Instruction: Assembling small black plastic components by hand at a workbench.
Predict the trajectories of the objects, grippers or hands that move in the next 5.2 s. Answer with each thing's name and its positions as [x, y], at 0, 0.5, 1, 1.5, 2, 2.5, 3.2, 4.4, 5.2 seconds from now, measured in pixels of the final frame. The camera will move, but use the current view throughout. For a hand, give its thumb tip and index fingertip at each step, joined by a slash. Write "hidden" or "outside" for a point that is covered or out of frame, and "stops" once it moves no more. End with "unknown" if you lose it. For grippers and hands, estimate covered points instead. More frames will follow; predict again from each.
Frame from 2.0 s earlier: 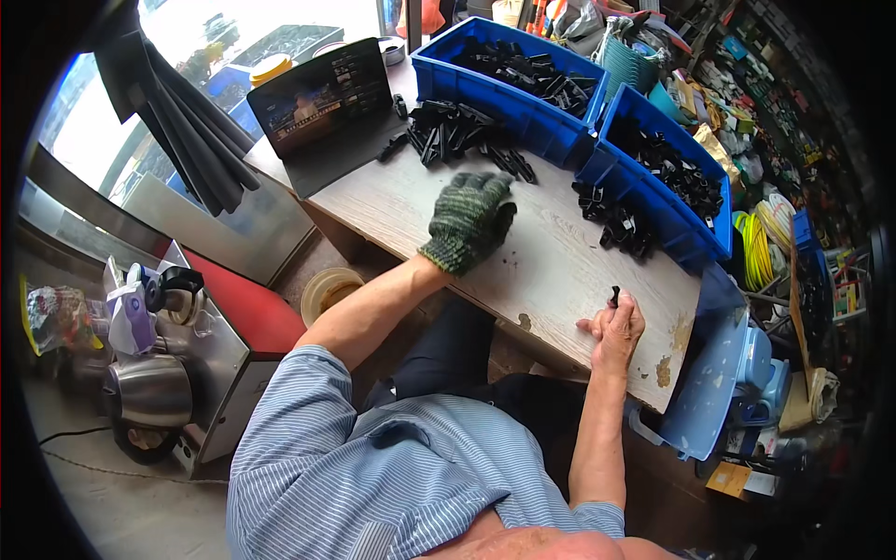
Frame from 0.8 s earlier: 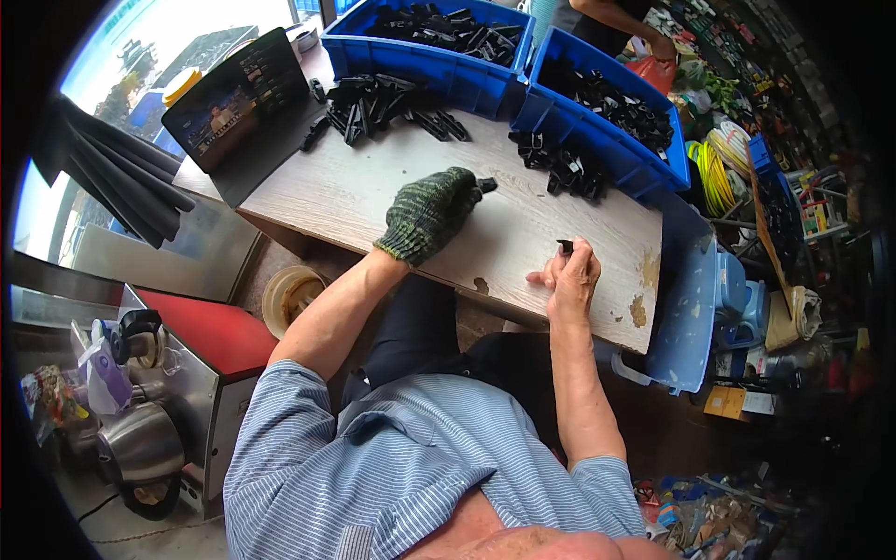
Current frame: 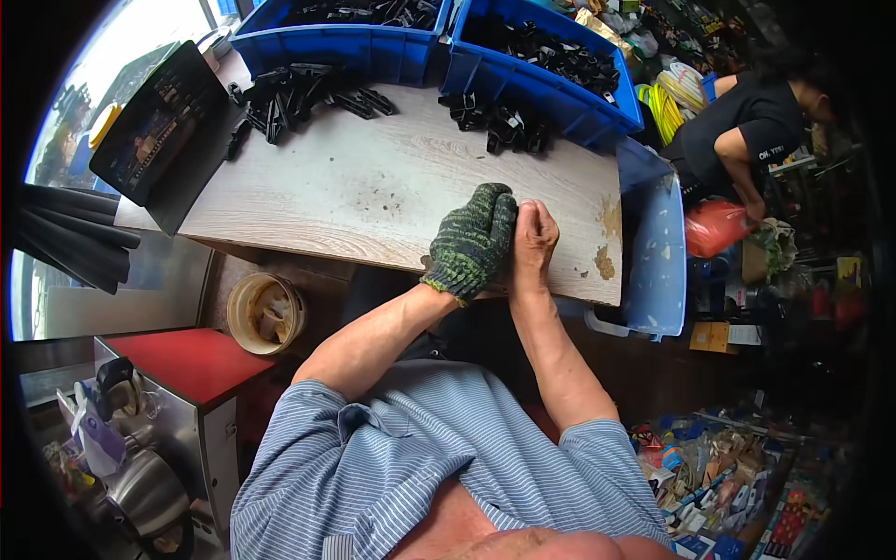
left hand: [506, 205]/[504, 194] [489, 198]/[487, 185] [503, 208]/[500, 190] [517, 217]/[513, 197] [490, 203]/[490, 187] [498, 209]/[499, 191] [512, 231]/[511, 213] [530, 219]/[524, 194] [507, 187]/[505, 168]
right hand: [531, 201]/[520, 214] [527, 204]/[517, 220] [529, 206]/[524, 228] [538, 211]/[527, 227] [525, 205]/[513, 217] [531, 208]/[521, 221] [530, 206]/[527, 226] [602, 169]/[598, 183] [541, 164]/[540, 174]

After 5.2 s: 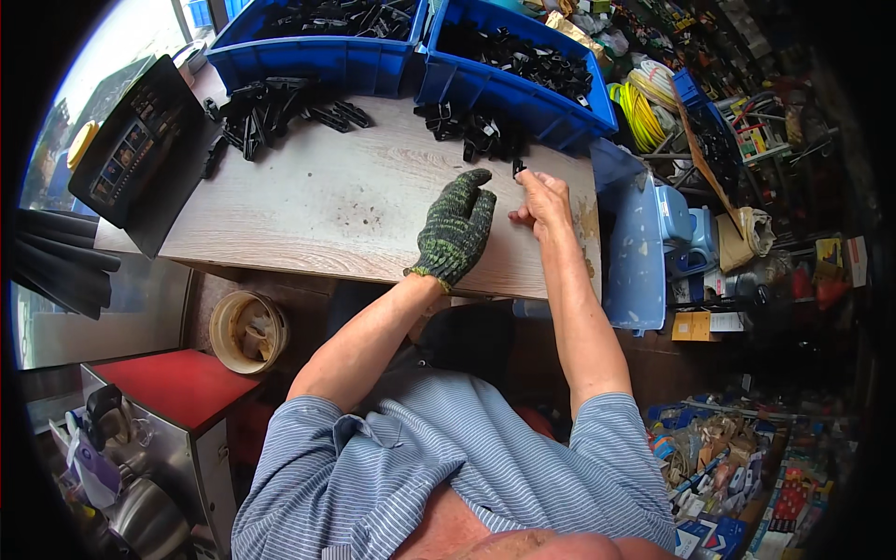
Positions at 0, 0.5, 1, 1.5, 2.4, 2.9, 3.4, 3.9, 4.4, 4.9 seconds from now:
small black plastic clip: [518, 168] [511, 195] hidden hidden [499, 204] [499, 203] [509, 204] [508, 209] [508, 214] hidden
long black plastic piece: hidden hidden hidden hidden [378, 148] [370, 150] [476, 212] [486, 216] [495, 220] hidden
left hand: [487, 196]/[484, 177] [512, 201]/[516, 178] [489, 184]/[486, 173] [481, 185]/[478, 159] [370, 146]/[377, 129] [353, 148]/[344, 148] [463, 215]/[464, 200] [499, 212]/[495, 188] [483, 206]/[481, 188] [512, 216]/[500, 190]
right hand: [519, 170]/[518, 180] [514, 194]/[514, 212] [501, 188]/[494, 201] [495, 187]/[493, 202] [511, 189]/[499, 208] [511, 190]/[499, 206] [521, 191]/[507, 211] [522, 196]/[511, 211] [520, 200]/[508, 215] [519, 203]/[521, 225]

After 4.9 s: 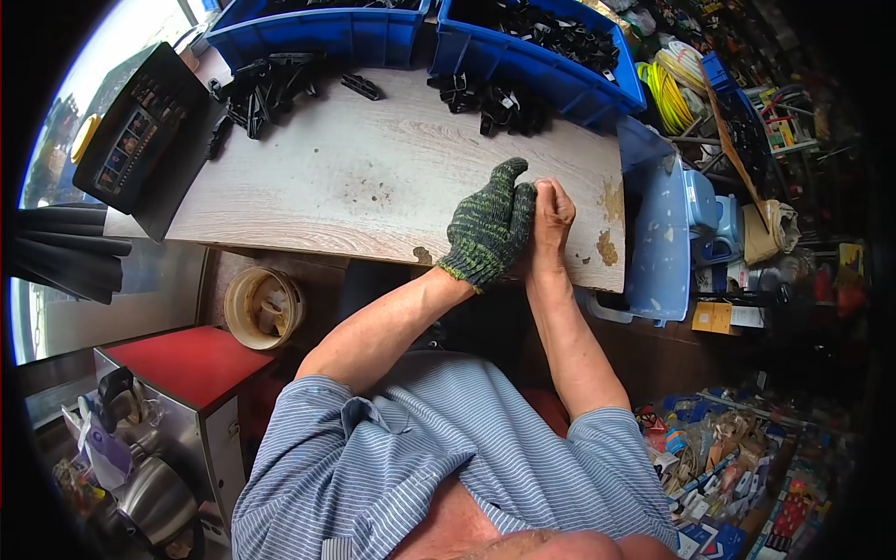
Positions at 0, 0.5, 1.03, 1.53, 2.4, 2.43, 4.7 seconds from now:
left hand: [531, 195]/[518, 166] [533, 198]/[530, 178] [486, 123]/[490, 116] [510, 151]/[493, 125] [387, 96]/[368, 80] [387, 98]/[371, 82] [522, 195]/[514, 172]
right hand: [539, 181]/[540, 204] [548, 178]/[539, 199] [663, 195]/[649, 201] [541, 157]/[527, 174] [543, 168]/[524, 188] [543, 168]/[524, 188] [580, 142]/[573, 157]

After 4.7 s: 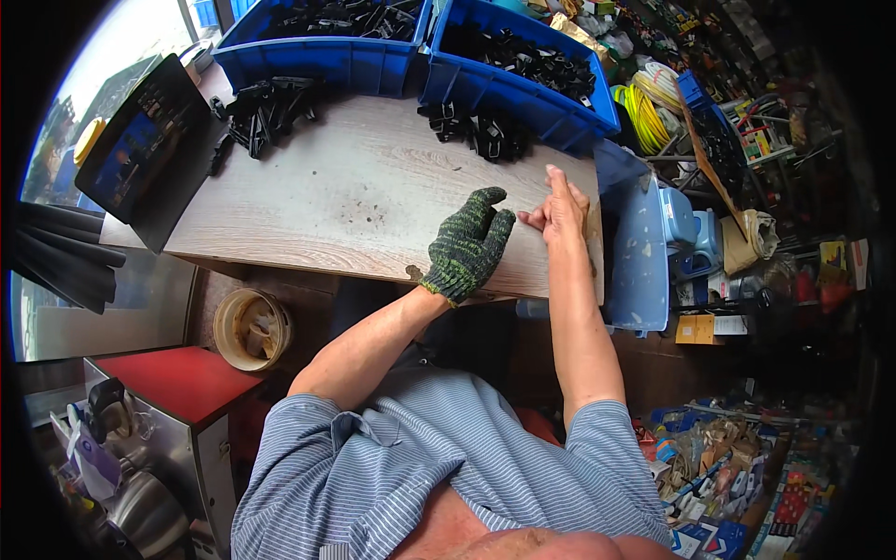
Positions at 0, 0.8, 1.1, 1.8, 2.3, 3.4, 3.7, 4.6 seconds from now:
small black plastic clip: hidden [509, 165] [507, 195] [500, 197] [494, 199] [495, 202] [494, 208] hidden
long black plastic piece: [220, 154] [220, 154] [220, 154] [220, 154] [231, 146] [459, 205] [482, 218] hidden
left hand: [508, 215]/[500, 195] [477, 176]/[469, 163] [498, 177]/[495, 190] [495, 201]/[496, 179] [229, 151]/[220, 152] [446, 206]/[443, 199] [463, 213]/[465, 206] [498, 218]/[493, 191]
right hand: [561, 166]/[555, 180] [512, 168]/[512, 177] [504, 191]/[501, 200] [518, 181]/[495, 194] [507, 187]/[502, 223] [509, 195]/[496, 213] [509, 200]/[497, 218] [508, 207]/[501, 221]

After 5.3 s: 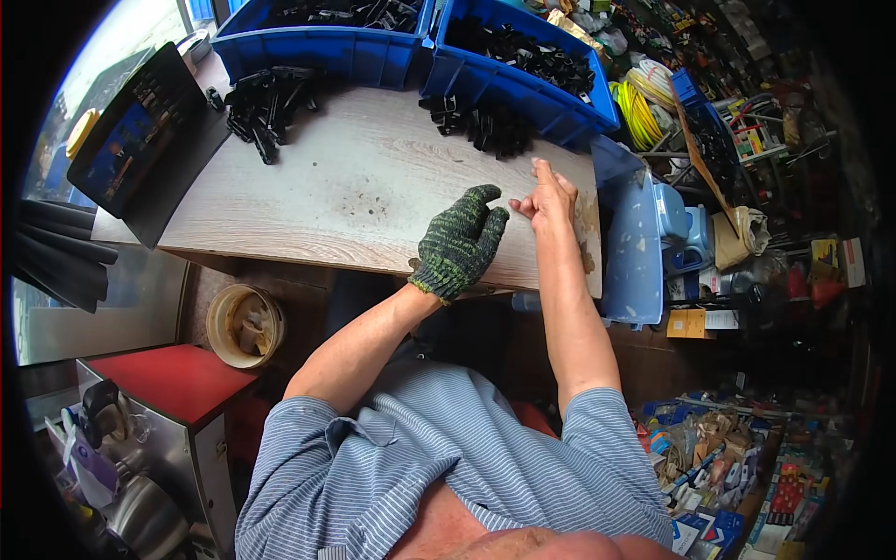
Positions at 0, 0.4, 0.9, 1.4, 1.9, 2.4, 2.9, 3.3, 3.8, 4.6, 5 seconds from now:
small black plastic clip: hidden [503, 152] [504, 177] [500, 185] [495, 195] [495, 196] [499, 195] [502, 199] hidden hidden hidden
long black plastic piece: [265, 146] [265, 146] [265, 146] [265, 146] [287, 147] [310, 149] [421, 194] [489, 205] [543, 203] [600, 203] hidden
left hand: [499, 214]/[493, 191] [500, 217]/[501, 194] [499, 192]/[490, 187] [488, 211]/[481, 196] [274, 145]/[265, 148] [316, 157]/[306, 153] [420, 198]/[405, 192] [478, 203]/[474, 197] [496, 208]/[486, 188] [286, 114]/[281, 109] [304, 121]/[301, 109]
right hand: [537, 155]/[534, 170] [505, 144]/[507, 151] [509, 173]/[509, 182] [501, 172]/[489, 188] [507, 175]/[501, 209] [507, 178]/[501, 210] [512, 183]/[500, 204] [518, 186]/[495, 196] [511, 195]/[506, 213] [628, 199]/[614, 207] [572, 176]/[564, 186]

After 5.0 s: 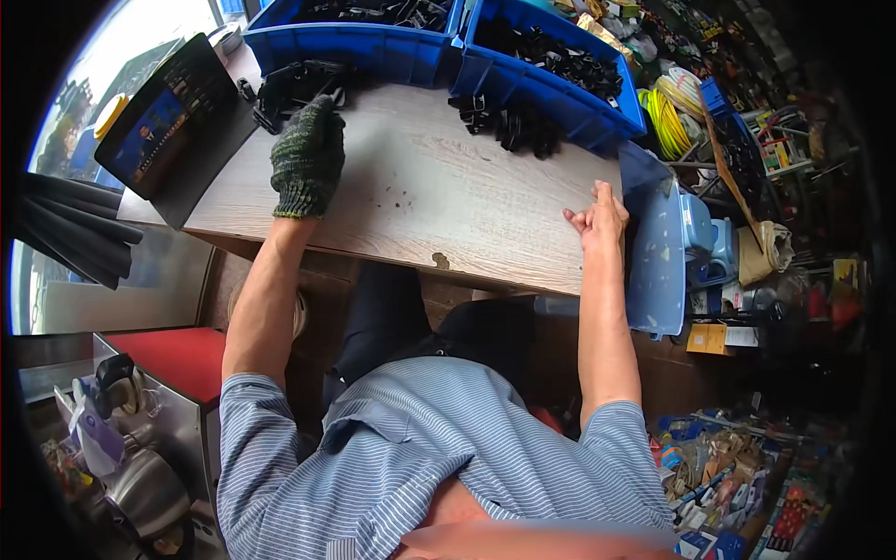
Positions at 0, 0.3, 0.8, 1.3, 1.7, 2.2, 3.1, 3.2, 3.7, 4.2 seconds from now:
small black plastic clip: hidden hidden [541, 145] [536, 166] [517, 186] [505, 199] [517, 200] [518, 202] hidden hidden
long black plastic piece: [336, 101] [389, 140] [404, 157] [396, 149] [396, 149] [396, 149] [504, 207] [507, 208] [573, 205] [619, 204]
left hand: [333, 115]/[331, 103] [374, 146]/[368, 139] [401, 166]/[401, 137] [489, 199]/[480, 175] [504, 200]/[498, 193] [475, 188]/[473, 157] [489, 199]/[490, 187] [495, 197]/[495, 182] [527, 213]/[523, 192] [316, 128]/[312, 118]
right hand: [598, 180]/[590, 191] [557, 153]/[561, 165] [543, 135]/[543, 143] [537, 165]/[534, 174] [519, 185]/[512, 185] [515, 184]/[511, 211] [534, 190]/[520, 205] [533, 192]/[521, 207] [540, 194]/[533, 214] [647, 200]/[630, 206]

